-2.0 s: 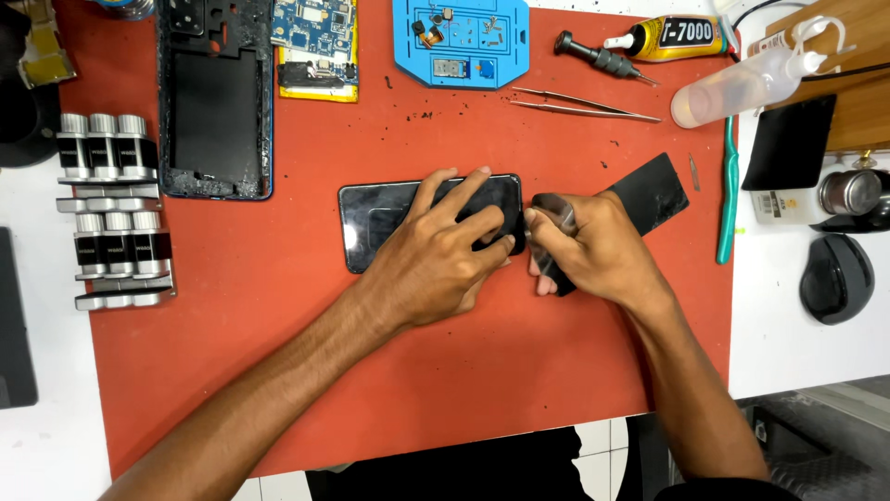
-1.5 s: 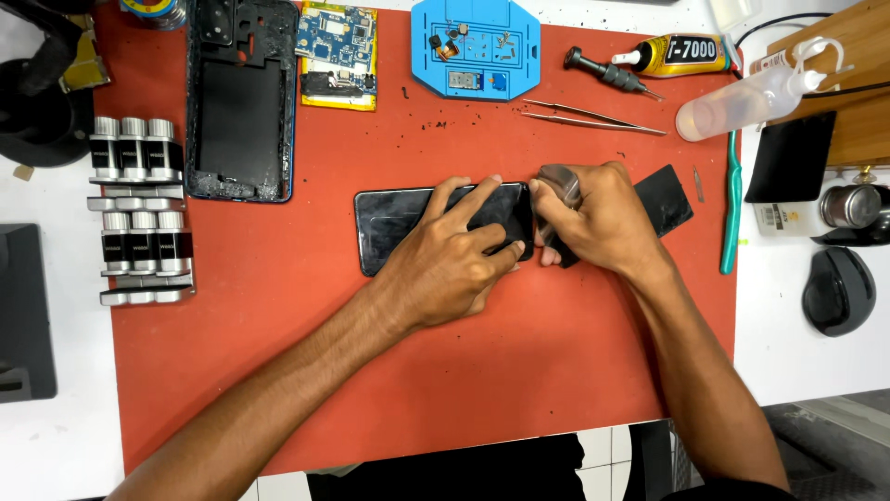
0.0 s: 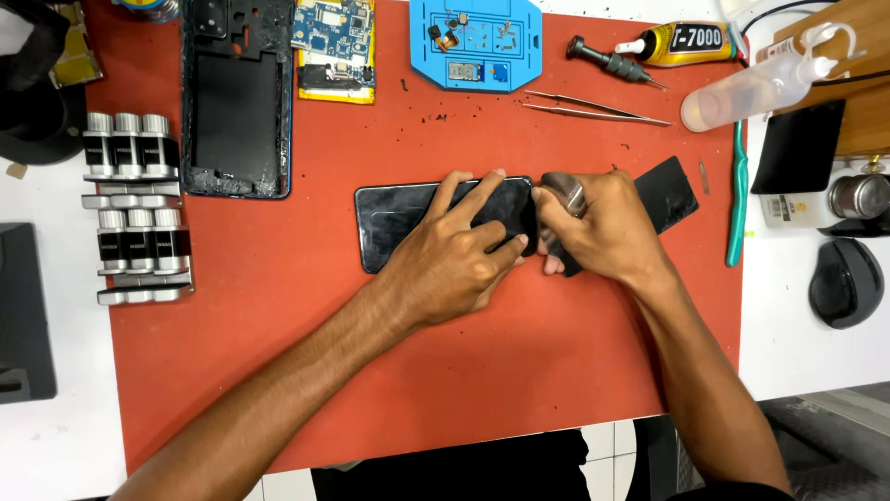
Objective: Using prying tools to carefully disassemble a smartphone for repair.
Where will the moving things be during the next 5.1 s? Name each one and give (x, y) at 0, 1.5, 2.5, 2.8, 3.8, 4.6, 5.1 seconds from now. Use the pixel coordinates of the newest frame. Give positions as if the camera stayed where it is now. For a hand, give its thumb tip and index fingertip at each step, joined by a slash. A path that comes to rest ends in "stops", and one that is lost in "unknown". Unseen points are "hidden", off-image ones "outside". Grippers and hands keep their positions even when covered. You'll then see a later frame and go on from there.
thin metal prying blade: (563, 218) (621, 185) (632, 184) (610, 205) (568, 225) (564, 216) (568, 257)
left hand: (515, 255)/(523, 243) (515, 254)/(524, 243) (522, 246)/(512, 243) (522, 247)/(514, 240) (520, 254)/(522, 207) (523, 253)/(523, 208) (518, 251)/(523, 216)
right hand: (525, 203)/(549, 233) (578, 173)/(603, 144) (593, 168)/(624, 148) (572, 183)/(594, 185) (537, 203)/(540, 218) (534, 194)/(557, 226) (538, 246)/(546, 274)

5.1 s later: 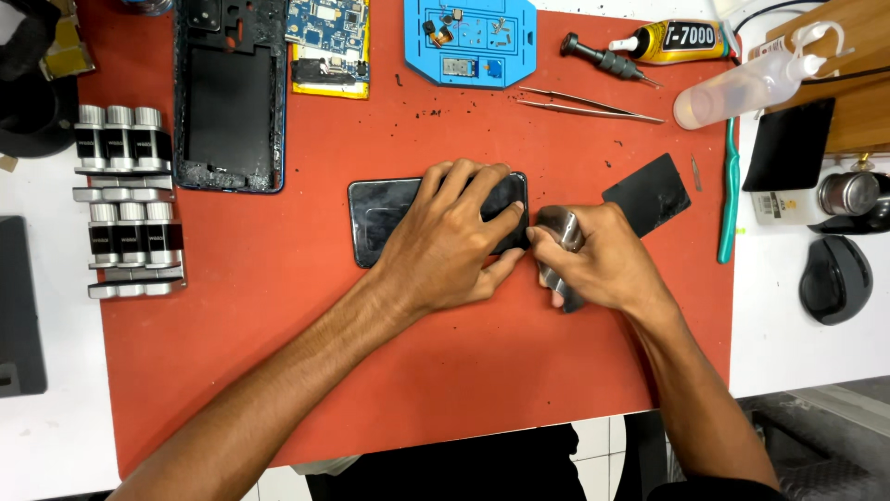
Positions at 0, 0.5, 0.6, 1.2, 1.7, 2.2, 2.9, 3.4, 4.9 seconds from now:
thin metal prying blade: (562, 252) (559, 234) (559, 231) (561, 229) (558, 214) (559, 246) (556, 241) (560, 253) (579, 196)
left hand: (513, 246)/(517, 211) (516, 249)/(519, 215) (514, 249)/(520, 212) (516, 247)/(510, 208) (514, 250)/(523, 195) (510, 247)/(523, 185) stops
right hand: (532, 241)/(540, 269) (528, 221)/(538, 246) (529, 217)/(539, 245) (523, 220)/(536, 240) (515, 203)/(537, 228) (525, 236)/(540, 272) (525, 238)/(539, 259) (529, 243)/(547, 282) (540, 208)/(541, 180)

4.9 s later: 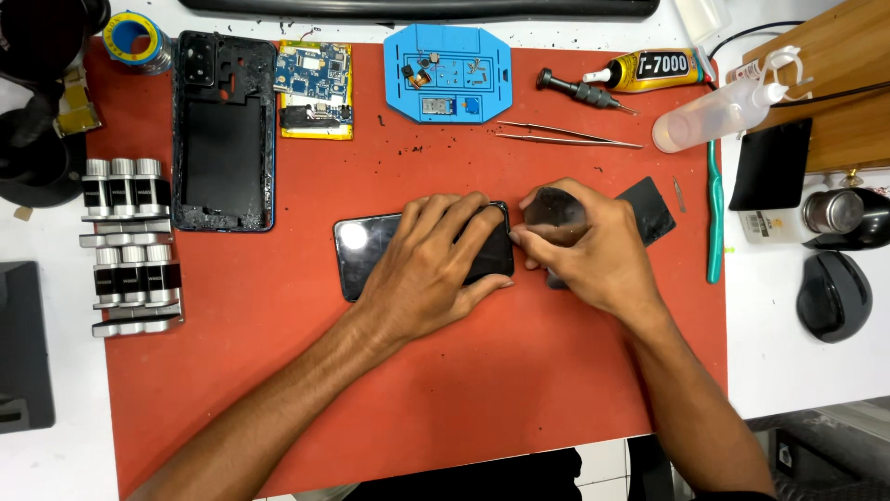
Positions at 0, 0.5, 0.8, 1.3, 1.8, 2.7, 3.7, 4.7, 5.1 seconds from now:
black smartphone screen panel: (424, 250) (424, 250) (422, 250) (421, 250) (422, 249) (419, 254) (414, 268) (443, 255) (441, 256)
thin metal prying blade: (556, 225) (555, 229) (569, 217) (561, 224) (565, 220) (592, 194) (590, 199) (529, 207) (506, 184)
left hand: (502, 279)/(502, 214) (500, 278)/(502, 215) (500, 277)/(502, 216) (498, 273)/(501, 218) (498, 273)/(502, 221) (468, 283)/(498, 203) (439, 365)/(475, 194) (481, 343)/(457, 190) (483, 344)/(458, 188)
right hand: (520, 238)/(519, 212) (521, 230)/(536, 216) (531, 221)/(547, 206) (525, 231)/(530, 217) (527, 220)/(541, 207) (551, 204)/(561, 190) (551, 190)/(567, 189) (497, 195)/(509, 228) (477, 169)/(487, 194)

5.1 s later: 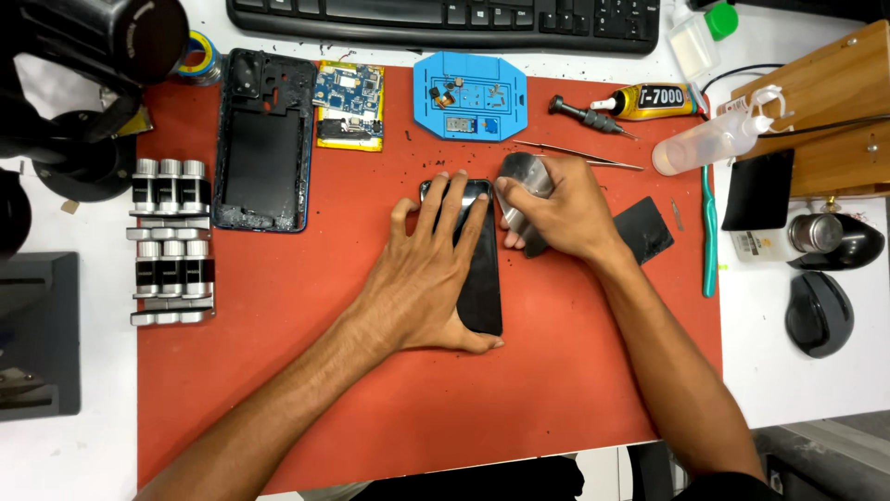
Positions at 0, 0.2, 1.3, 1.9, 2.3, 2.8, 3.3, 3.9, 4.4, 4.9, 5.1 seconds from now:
thin metal prying blade: (524, 195) (524, 195) (525, 261) (521, 238) (517, 201) (521, 256) (524, 322) (528, 334) (529, 334) (526, 333) (525, 326)
right hand: (498, 180)/(506, 203) (498, 180)/(504, 201) (501, 251)/(518, 282) (501, 230)/(504, 264) (491, 190)/(505, 229) (497, 244)/(514, 277) (498, 314)/(517, 339) (507, 320)/(519, 358) (505, 323)/(517, 353) (502, 321)/(518, 355) (499, 311)/(514, 350)

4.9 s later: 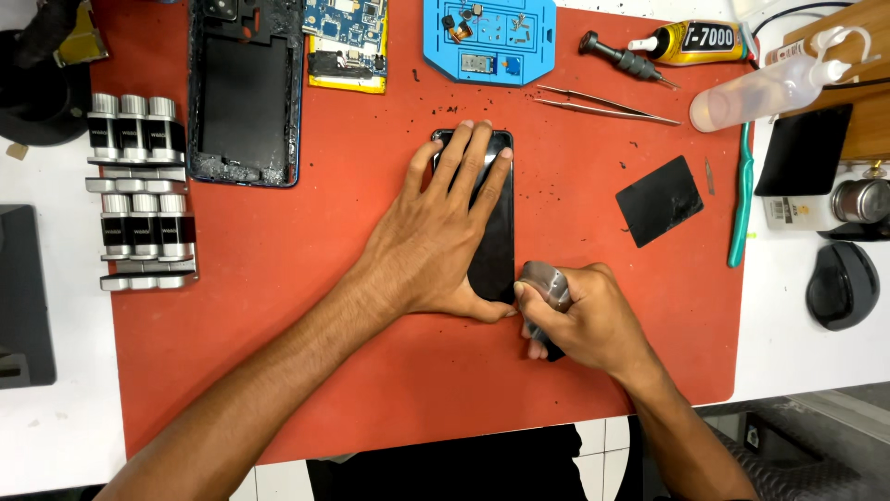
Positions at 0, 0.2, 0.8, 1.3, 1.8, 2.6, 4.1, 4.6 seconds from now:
thin metal prying blade: (544, 302) (543, 295) (537, 181) (540, 214) (541, 292) (541, 245) (541, 266) (549, 301)
right hand: (517, 289)/(533, 325) (515, 278)/(530, 320) (512, 162)/(524, 214) (515, 202)/(535, 239) (513, 277)/(529, 319) (514, 229)/(538, 273) (513, 253)/(535, 293) (524, 287)/(538, 329)

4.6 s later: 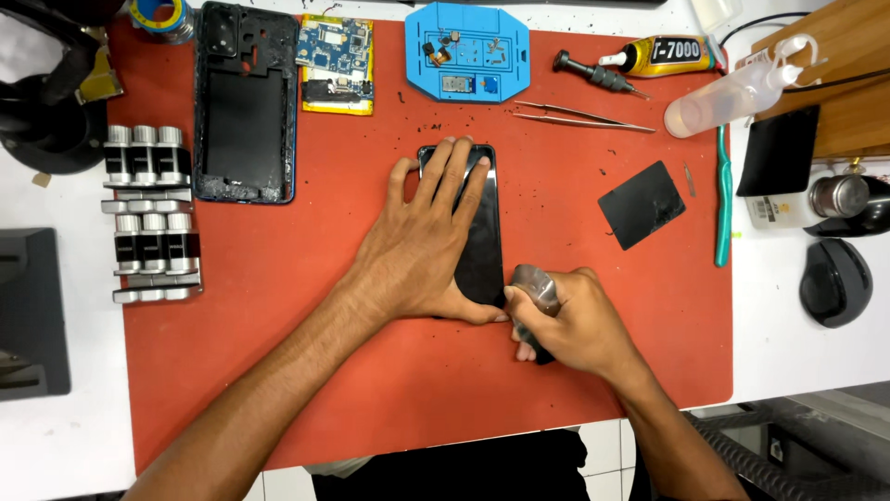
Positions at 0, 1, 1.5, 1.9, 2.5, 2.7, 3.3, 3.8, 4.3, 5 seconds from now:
thin metal prying blade: (534, 305) (531, 313) (527, 310) (521, 244) (515, 173) (521, 249) (523, 252) (568, 134) (623, 166) (535, 231)
right hand: (509, 292)/(524, 331) (507, 298)/(522, 338) (499, 293)/(515, 334) (496, 227)/(516, 268) (493, 162)/(508, 206) (497, 233)/(516, 276) (498, 234)/(514, 277) (545, 94)/(536, 162) (610, 143)/(609, 140) (545, 223)/(526, 213)

